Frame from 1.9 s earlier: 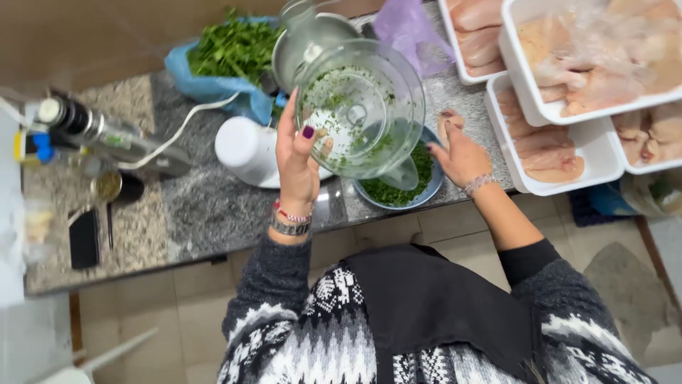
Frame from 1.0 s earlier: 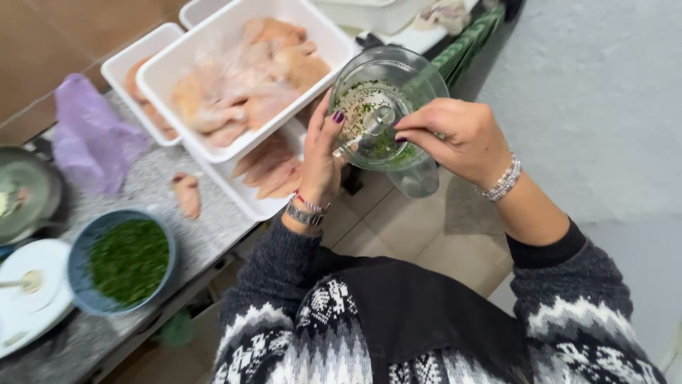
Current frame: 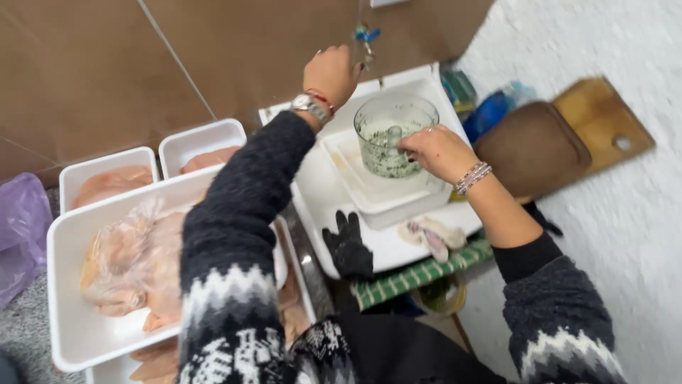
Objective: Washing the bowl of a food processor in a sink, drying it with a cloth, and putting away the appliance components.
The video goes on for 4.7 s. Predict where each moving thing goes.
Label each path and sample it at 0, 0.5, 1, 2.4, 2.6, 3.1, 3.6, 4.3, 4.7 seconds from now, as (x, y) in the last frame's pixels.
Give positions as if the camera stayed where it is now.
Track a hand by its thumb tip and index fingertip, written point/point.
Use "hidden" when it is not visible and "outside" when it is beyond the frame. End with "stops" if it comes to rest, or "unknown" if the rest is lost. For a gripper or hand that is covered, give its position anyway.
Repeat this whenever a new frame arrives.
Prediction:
clear food processor bowl: (394, 135) (393, 105) (400, 103) (405, 104) (391, 122) (399, 118) (395, 109) (389, 115) (384, 120)
left hand: (361, 66)/(345, 61) (357, 35)/(352, 42) (360, 34)/(359, 39) (372, 137)/(364, 133) (358, 134)/(360, 128) (367, 112)/(373, 116) (364, 113)/(352, 111) (360, 104)/(358, 99) (343, 114)/(344, 133)
right hand: (411, 157)/(402, 148) (410, 115)/(396, 109) (417, 111)/(399, 102) (400, 115)/(399, 104) (423, 68)/(425, 54) (415, 79)/(407, 90) (411, 81)/(410, 77) (416, 108)/(397, 117) (394, 124)/(399, 79)

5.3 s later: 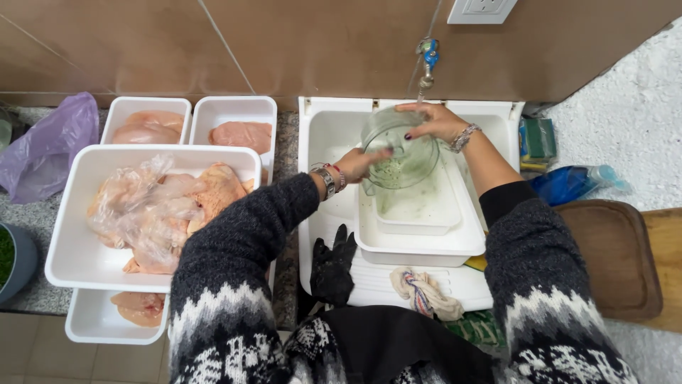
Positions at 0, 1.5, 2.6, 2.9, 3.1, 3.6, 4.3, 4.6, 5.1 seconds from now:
clear food processor bowl: (401, 148) (428, 126) (438, 137) (464, 140) (477, 135) (463, 141) (410, 145) (418, 140) (427, 121)
left hand: (382, 143)/(372, 157) (391, 136)/(369, 137) (398, 128)/(396, 128) (410, 156)/(408, 154) (407, 156)/(404, 159) (429, 141)/(426, 142) (393, 117)/(403, 113) (407, 114)/(414, 108) (396, 137)/(396, 131)
right hand: (410, 140)/(397, 108) (447, 107)/(469, 109) (436, 154)/(470, 154) (448, 167)/(511, 150) (453, 172)/(522, 146) (436, 168)/(501, 162) (490, 129)/(470, 133) (445, 128)/(457, 120) (458, 128)/(475, 121)

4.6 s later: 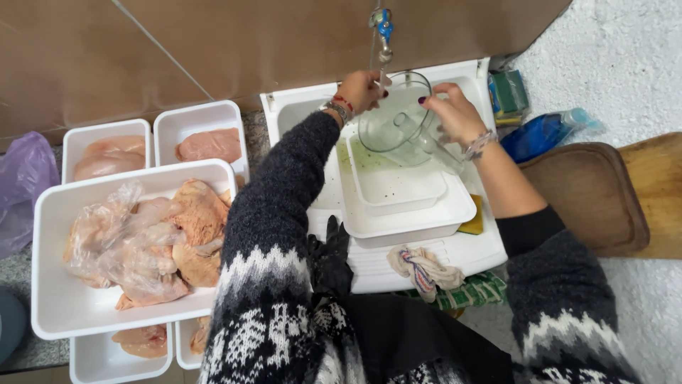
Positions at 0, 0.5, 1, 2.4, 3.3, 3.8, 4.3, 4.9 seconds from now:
clear food processor bowl: (399, 119) (406, 99) (391, 120) (396, 115) (421, 102) (402, 108) (379, 110) (396, 111)
blue tap handle: (384, 23) (384, 23) (384, 23) (384, 23) (386, 4) (400, 13) stops
left hand: (384, 93)/(390, 86) (377, 120)/(376, 113) (356, 114)/(358, 109) (362, 107)/(372, 91) (397, 24)/(377, 15) (362, 77)/(342, 84) (355, 87)/(349, 94) (355, 110)/(356, 92)
right hand: (425, 104)/(435, 93) (437, 101)/(454, 91) (391, 91)/(383, 84) (427, 113)/(427, 111) (433, 149)/(448, 104) (432, 104)/(441, 99) (416, 85)/(381, 107) (422, 110)/(432, 76)

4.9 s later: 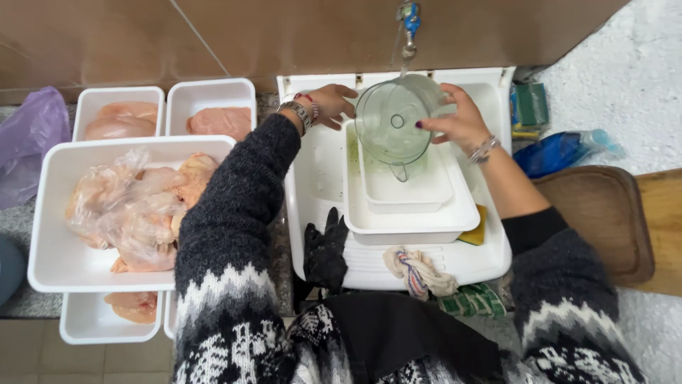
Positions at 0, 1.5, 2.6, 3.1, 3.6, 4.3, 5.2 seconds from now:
clear food processor bowl: (397, 118) (414, 138) (400, 146) (416, 159) (443, 209) (437, 228) (446, 196)
off-white striped cloth: (419, 271) (419, 271) (419, 271) (397, 281) (450, 238) (405, 209) (421, 205)
blue tap handle: (411, 18) (412, 20) hidden hidden (405, 89) stops
left hand: (358, 112)/(361, 95) (397, 51)/(409, 25) (369, 135)/(363, 122) (387, 160)/(382, 139) (419, 245)/(400, 177) (405, 280)/(396, 200) (425, 235)/(409, 161)
right hand: (422, 121)/(437, 88) (417, 186)/(451, 142) (404, 250)/(409, 248) (407, 285)/(399, 273) (477, 240)/(462, 215) (392, 225)/(399, 195) (425, 202)/(413, 194)

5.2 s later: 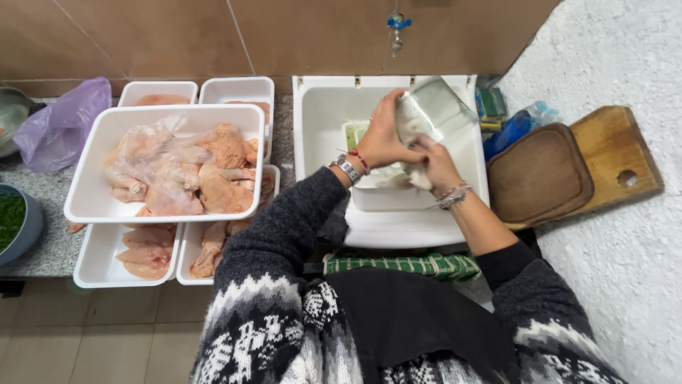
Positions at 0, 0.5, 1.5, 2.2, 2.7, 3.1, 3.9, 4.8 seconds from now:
clear food processor bowl: (437, 114) (434, 108) (417, 90) (429, 103) (419, 112) (424, 108) (407, 126) (457, 110)
off-white striped cloth: (416, 149) (414, 116) (428, 148) (434, 165) (473, 113) (404, 114) (445, 106) (417, 185)
left hand: (422, 153)/(405, 88) (429, 165)/(416, 104) (411, 129)/(364, 83) (430, 144)/(392, 112) (399, 99)/(396, 108) (384, 86)/(394, 107) (384, 127)/(384, 144) (383, 140)/(382, 146)
right hand: (419, 146)/(409, 142) (430, 142)/(432, 123) (444, 118)/(424, 110) (452, 131)/(445, 129) (468, 110)/(511, 94) (425, 141)/(412, 114) (441, 128)/(450, 96) (482, 114)/(442, 106)

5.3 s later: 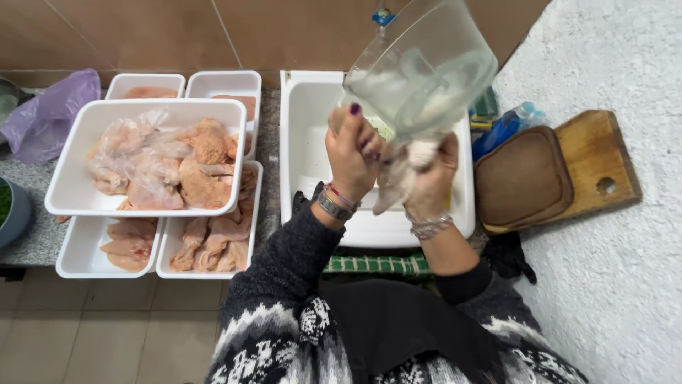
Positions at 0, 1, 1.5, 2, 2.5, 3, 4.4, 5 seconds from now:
clear food processor bowl: (422, 69) (381, 101) (380, 151) (222, 268) outside (87, 359) hidden hidden
off-white striped cloth: (405, 171) (452, 134) (437, 176) (232, 217) outside (133, 383) (240, 301) (335, 231)
left hand: (357, 113)/(357, 125) (354, 148)/(351, 155) (361, 231)/(340, 235) (189, 356)/(184, 345) outside outside (255, 275)/(270, 271) (327, 246)/(348, 236)
right hand: (427, 141)/(434, 125) (445, 168)/(471, 138) (449, 156)/(431, 154) (217, 171)/(193, 187) outside (121, 370)/outside (206, 305)/(206, 291) (330, 227)/(336, 216)

